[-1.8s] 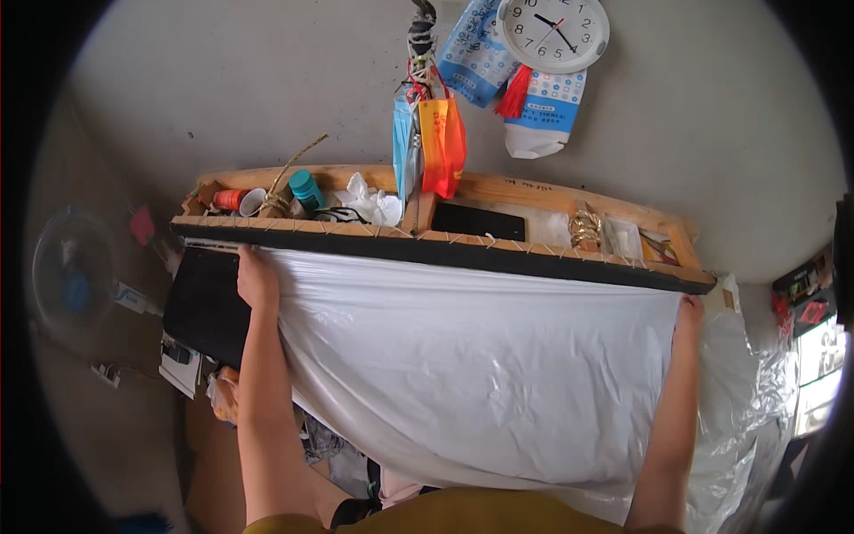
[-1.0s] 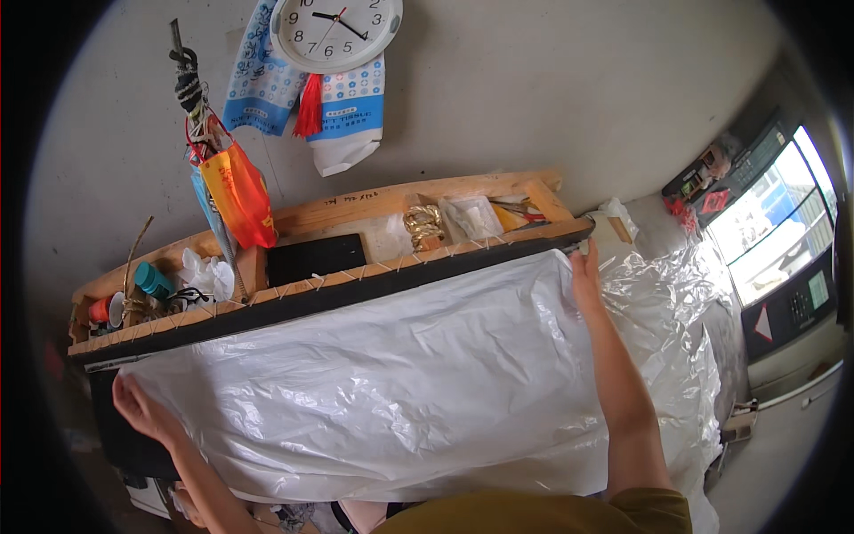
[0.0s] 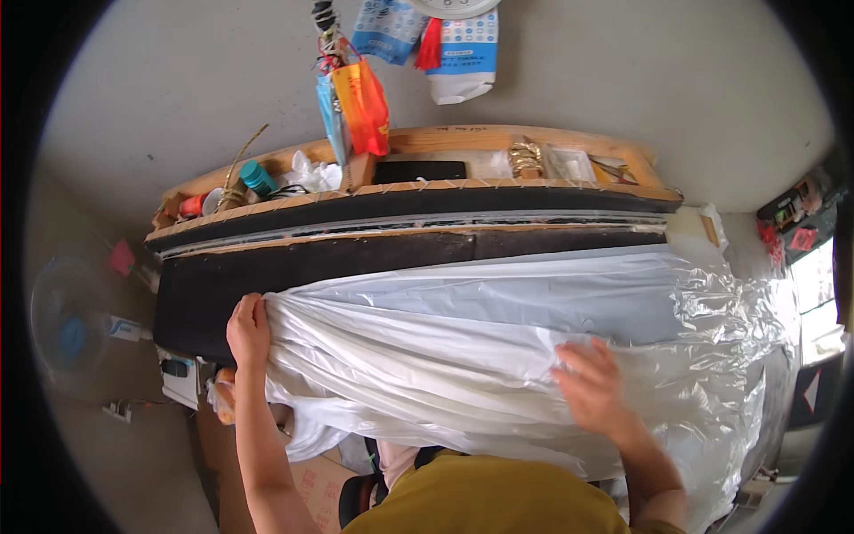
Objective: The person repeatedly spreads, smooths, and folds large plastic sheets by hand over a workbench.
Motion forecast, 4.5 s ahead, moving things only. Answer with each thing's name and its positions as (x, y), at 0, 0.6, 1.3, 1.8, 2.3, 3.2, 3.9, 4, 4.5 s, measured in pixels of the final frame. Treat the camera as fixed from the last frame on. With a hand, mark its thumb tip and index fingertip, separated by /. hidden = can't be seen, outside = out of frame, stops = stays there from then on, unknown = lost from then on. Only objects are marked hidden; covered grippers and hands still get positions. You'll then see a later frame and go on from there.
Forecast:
large translucent white plastic sheet: (514, 360) (577, 355) (586, 365) (580, 349) (566, 364) (467, 312) (577, 365) (590, 367) (545, 348)
left hand: (263, 300)/(265, 298) (200, 303)/(199, 299) (185, 302)/(182, 303) (178, 304)/(172, 304) unknown
right hand: (561, 394)/(551, 370) (717, 353)/(716, 336) (668, 349)/(676, 333) (675, 264)/(680, 258) (633, 262)/(635, 252) (671, 216)/(670, 226) (515, 318)/(529, 288) (520, 318)/(533, 288) (527, 334)/(529, 324)

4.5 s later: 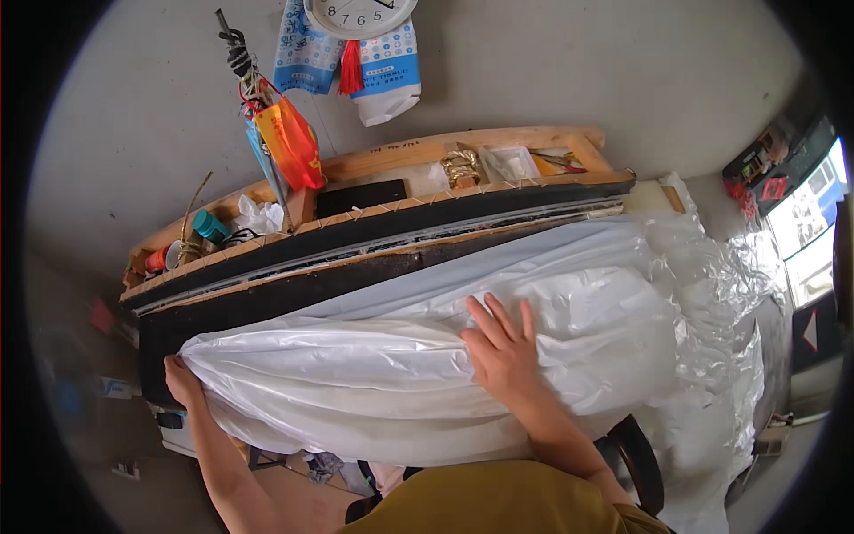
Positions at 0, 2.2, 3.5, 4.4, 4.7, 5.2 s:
large translucent white plastic sheet: (507, 354) (520, 364) (490, 337) (582, 359) (553, 357) (438, 383)
left hand: (175, 354)/(175, 356) (126, 443)/(130, 435) (169, 353)/(158, 333) (370, 299)/(389, 295) (204, 352)/(204, 344) (143, 333)/(152, 338)
right hand: (480, 347)/(480, 336) (613, 223)/(607, 218) (609, 244)/(619, 227) (602, 308)/(605, 294) (574, 388)/(570, 388) (527, 296)/(521, 284)

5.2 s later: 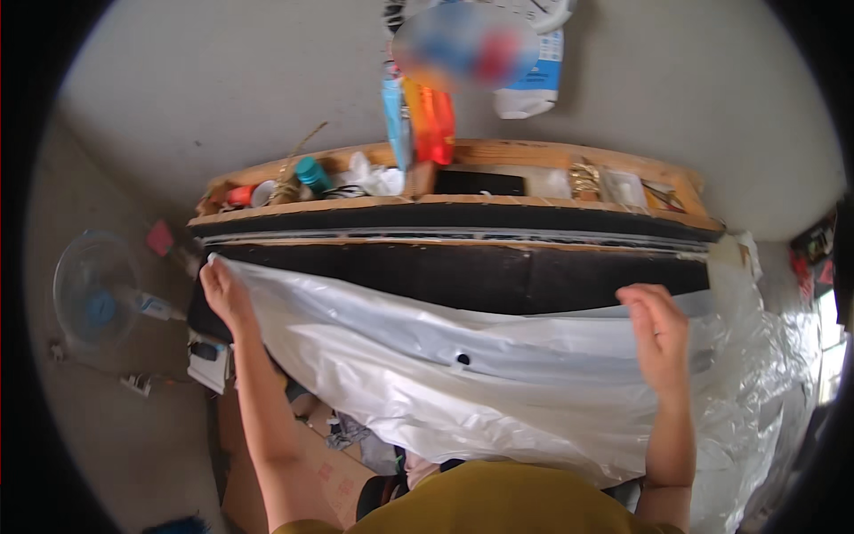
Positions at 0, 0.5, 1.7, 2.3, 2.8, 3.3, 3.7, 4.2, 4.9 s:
large translucent white plastic sheet: (507, 380) (554, 361) (601, 382) (570, 372) (486, 336) (557, 332) (591, 392) (613, 389) (586, 416)
left hand: (213, 262)/(221, 270) (195, 230)/(207, 240) (213, 308)/(212, 307) (174, 339)/(174, 329) (246, 251)/(236, 252) (193, 268)/(193, 264) (225, 341)/(218, 333) (365, 323)/(363, 328) (266, 385)/(266, 375)
right hand: (629, 312)/(625, 300) (355, 443)/(363, 416) (701, 350)/(710, 329) (734, 276)/(736, 265) (719, 243)/(707, 244) (696, 268)/(713, 253) (590, 333)/(601, 304) (638, 326)/(658, 300) (575, 376)/(591, 345)

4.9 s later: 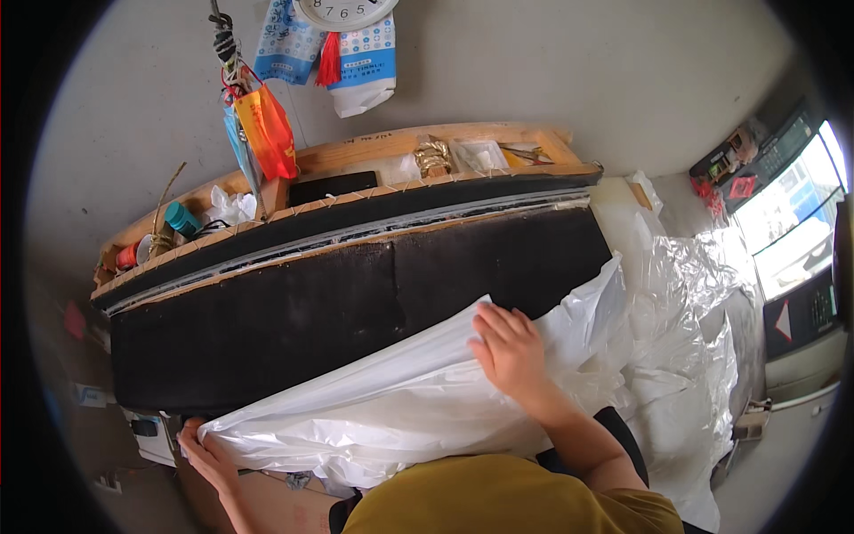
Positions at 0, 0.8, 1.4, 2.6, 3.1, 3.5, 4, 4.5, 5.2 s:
large translucent white plastic sheet: (500, 387) (411, 331) (450, 369) (536, 397) (430, 407) (734, 400) (564, 317) (499, 334) (539, 334)
left hand: (199, 436)/(196, 426) (225, 278)/(213, 281) (187, 402)/(180, 377) (378, 329)/(387, 307) (503, 374)/(516, 365) (549, 464)/(552, 460) (242, 323)/(244, 312) (133, 363)/(126, 362) (261, 307)/(233, 286)
right hand: (474, 352)/(481, 318) (522, 203)/(531, 214) (446, 333)/(446, 294) (607, 314)/(614, 298) (542, 406)/(550, 392) (733, 454)/(736, 446) (628, 240)/(636, 222) (618, 308)/(619, 298) (601, 340)/(604, 331)

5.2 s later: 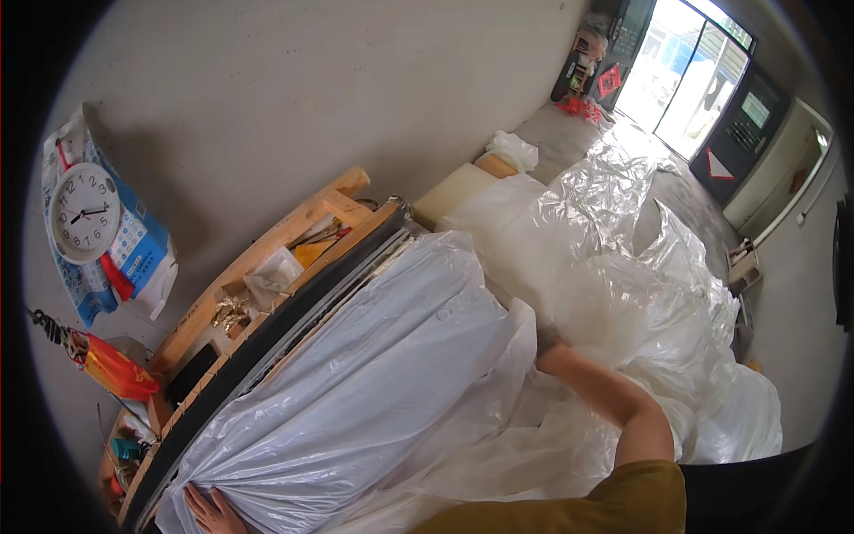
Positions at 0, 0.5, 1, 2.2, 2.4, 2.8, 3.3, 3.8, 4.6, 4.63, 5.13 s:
large translucent white plastic sheet: (447, 387) (467, 369) (482, 373) (517, 361) (495, 372) (316, 518) (348, 453) (334, 457) (293, 481) (293, 481) (274, 495)
left hand: (215, 494)/(189, 486) (206, 488)/(182, 482) (201, 489)/(163, 489) (337, 354)/(333, 355) (260, 385)/(262, 373) unknown
right hand: (529, 333)/(529, 321) (569, 263)/(571, 267) (578, 276)/(583, 265) (528, 357)/(522, 327) (391, 490)/(377, 477) (409, 409)/(375, 369) (509, 467)/(475, 446) (354, 349)/(343, 327) (265, 519)/(237, 498) (262, 523)/(235, 503) outside

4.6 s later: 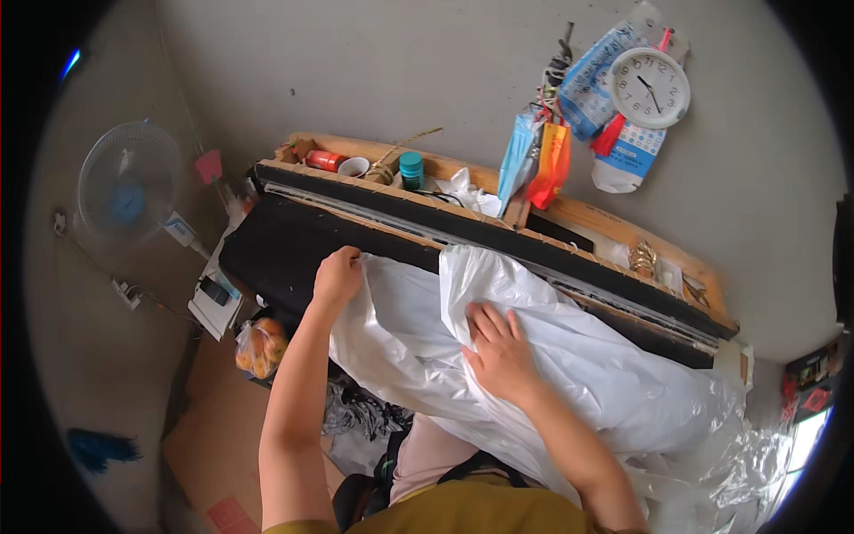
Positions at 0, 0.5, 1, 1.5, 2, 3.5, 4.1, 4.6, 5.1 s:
large translucent white plastic sheet: (540, 367) (523, 356) (507, 371) (534, 377) (587, 435) (534, 361) (570, 400) (605, 430) (600, 444)
left hand: (358, 264)/(353, 246) (356, 276)/(347, 254) (343, 252)/(351, 261) (351, 262)/(352, 267) (266, 247)/(261, 243) (343, 215)/(330, 207) (446, 231)/(442, 207) (428, 299)/(427, 299) (376, 283)/(373, 278)
right hand: (467, 352)/(474, 318) (376, 382)/(377, 370) (351, 355)/(344, 316) (378, 349)/(377, 315) (622, 432)/(647, 405) (724, 338)/(724, 340) (688, 384)/(700, 371) (619, 436)/(633, 413) (664, 399)/(678, 388)

